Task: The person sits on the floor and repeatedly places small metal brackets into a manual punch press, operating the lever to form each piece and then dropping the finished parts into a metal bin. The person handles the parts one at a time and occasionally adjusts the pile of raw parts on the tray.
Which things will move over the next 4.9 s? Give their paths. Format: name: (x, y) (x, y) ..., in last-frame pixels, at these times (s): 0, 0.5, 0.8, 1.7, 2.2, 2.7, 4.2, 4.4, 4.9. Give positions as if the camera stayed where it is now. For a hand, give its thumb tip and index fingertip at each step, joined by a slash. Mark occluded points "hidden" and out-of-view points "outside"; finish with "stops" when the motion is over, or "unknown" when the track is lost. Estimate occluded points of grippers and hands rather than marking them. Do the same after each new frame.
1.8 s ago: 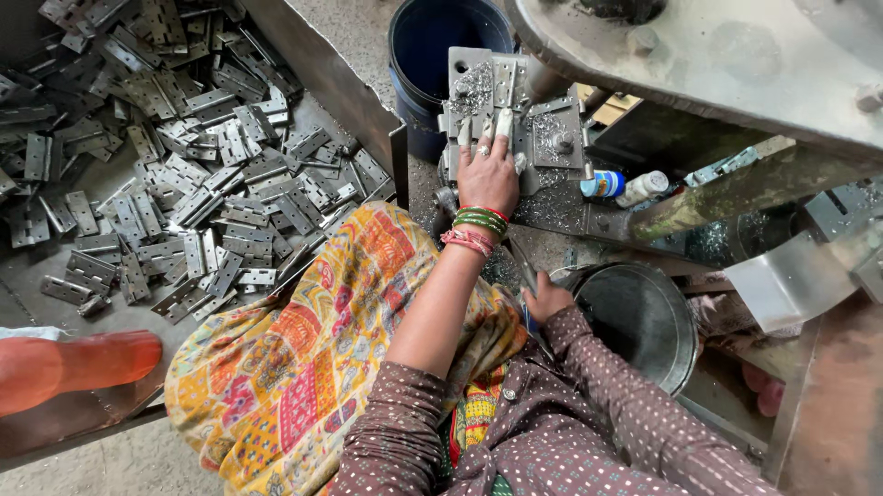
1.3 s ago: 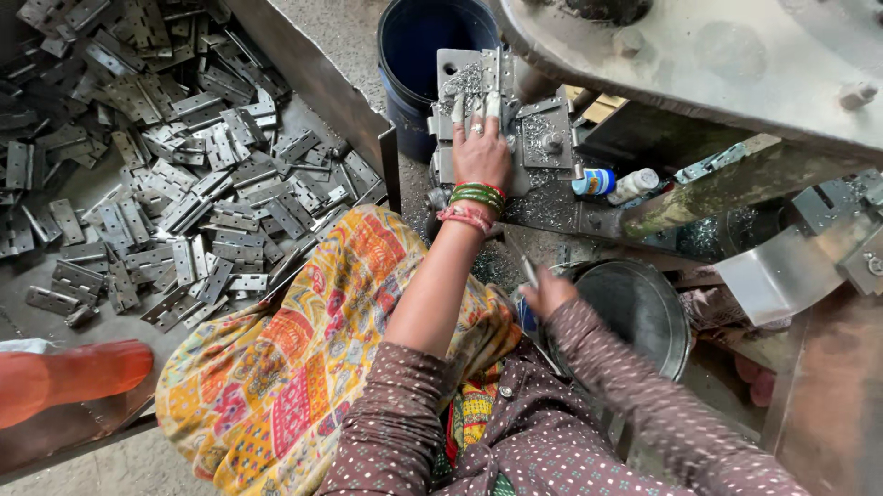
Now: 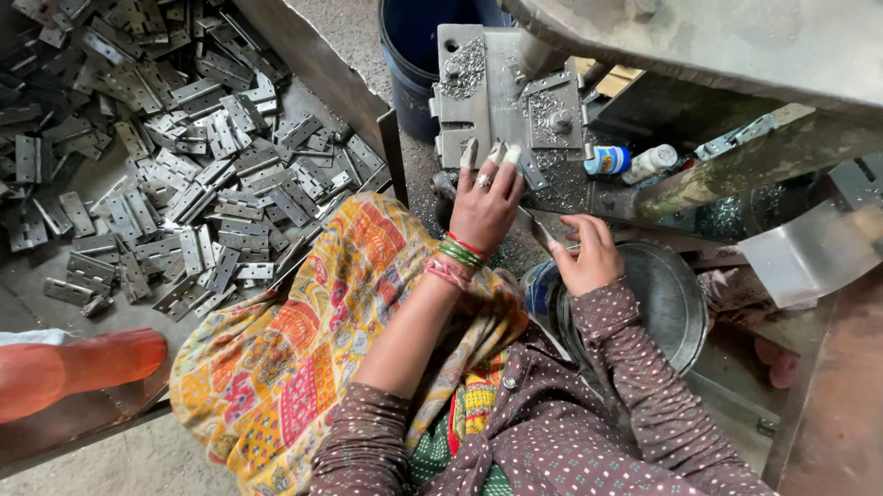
metal press lever handle: (544, 238) (543, 233) (543, 232) (541, 241) (541, 243) (535, 256) (568, 224) stops
steel hinge bracket: (524, 165) (473, 119) (510, 140) (505, 118) (507, 100) (506, 92) (507, 73) stops
left hand: (517, 191)/(515, 170) (489, 151)/(479, 122) (513, 174)/(506, 152) (508, 149)/(504, 143) (508, 143)/(507, 139) (509, 149)/(505, 148) (357, 199)/(340, 181) (242, 249)/(229, 241) (227, 256)/(216, 247)
right hand: (553, 243)/(564, 218) (548, 247)/(562, 222) (536, 265)/(563, 238) (528, 266)/(552, 244) (533, 272)/(555, 248) (523, 271)/(545, 253) (560, 252)/(573, 220) (569, 243)/(581, 211) (569, 243)/(582, 211)

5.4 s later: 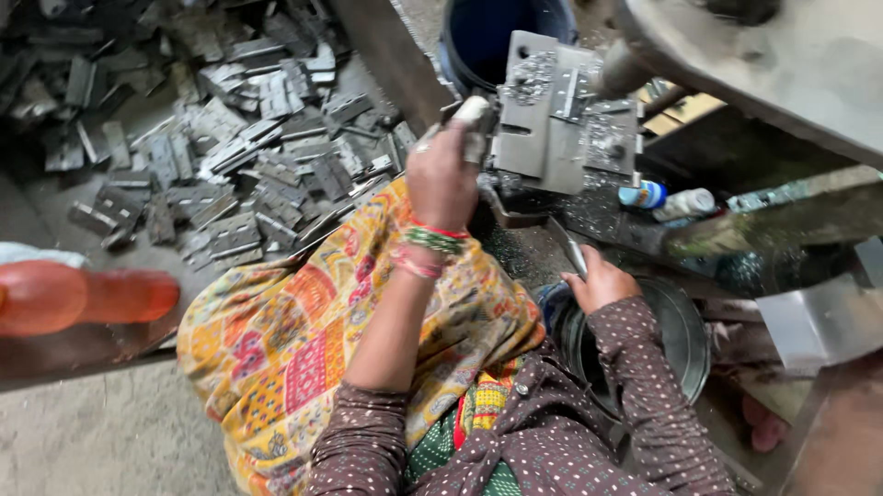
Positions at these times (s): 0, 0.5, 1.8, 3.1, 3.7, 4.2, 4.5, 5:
metal press lever handle: (575, 255) (564, 255) (555, 269) (566, 262) (567, 261) (549, 275) (558, 273) (563, 265)
steel hinge bracket: (570, 94) (570, 94) (572, 62) hidden hidden hidden hidden hidden
steel hinge bracket: (472, 121) (550, 157) (558, 112) hidden hidden hidden hidden hidden
steel hinge bracket: hidden hidden (565, 178) (563, 155) (560, 136) (559, 126) (563, 111) (564, 95)
left hand: (465, 154)/(463, 126) (546, 196)/(544, 176) (549, 156)/(545, 150) (561, 168)/(565, 152) (555, 177)/(552, 166) (554, 168)/(552, 160) (557, 146)/(552, 141) (555, 149)/(551, 147)
right hand: (566, 275)/(585, 246) (556, 279)/(578, 248) (540, 290)/(566, 284) (552, 282)/(581, 274) (554, 281)/(584, 274) (537, 291)/(561, 279) (547, 289)/(569, 280) (547, 287)/(576, 275)

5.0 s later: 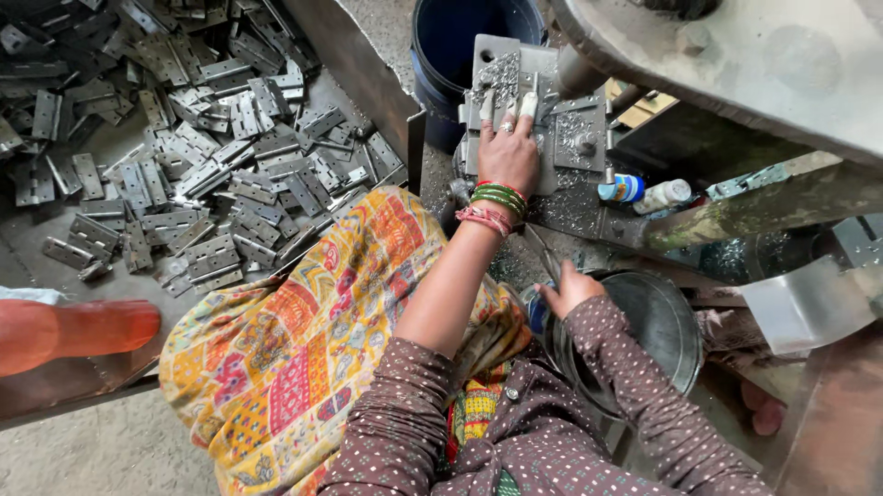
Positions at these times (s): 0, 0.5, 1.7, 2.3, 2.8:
metal press lever handle: (549, 263) (552, 261) (561, 249) (548, 252) (551, 252)
steel hinge bracket: hidden hidden (373, 99) (502, 157) (530, 153)
left hand: (529, 149)/(526, 148) (475, 185)/(474, 162) (344, 124)/(328, 102) (476, 158)/(464, 133) (526, 191)/(520, 172)
right hand: (534, 287)/(562, 273) (538, 288)/(564, 267) (550, 272)/(579, 268) (537, 274)/(567, 267) (537, 279)/(571, 265)

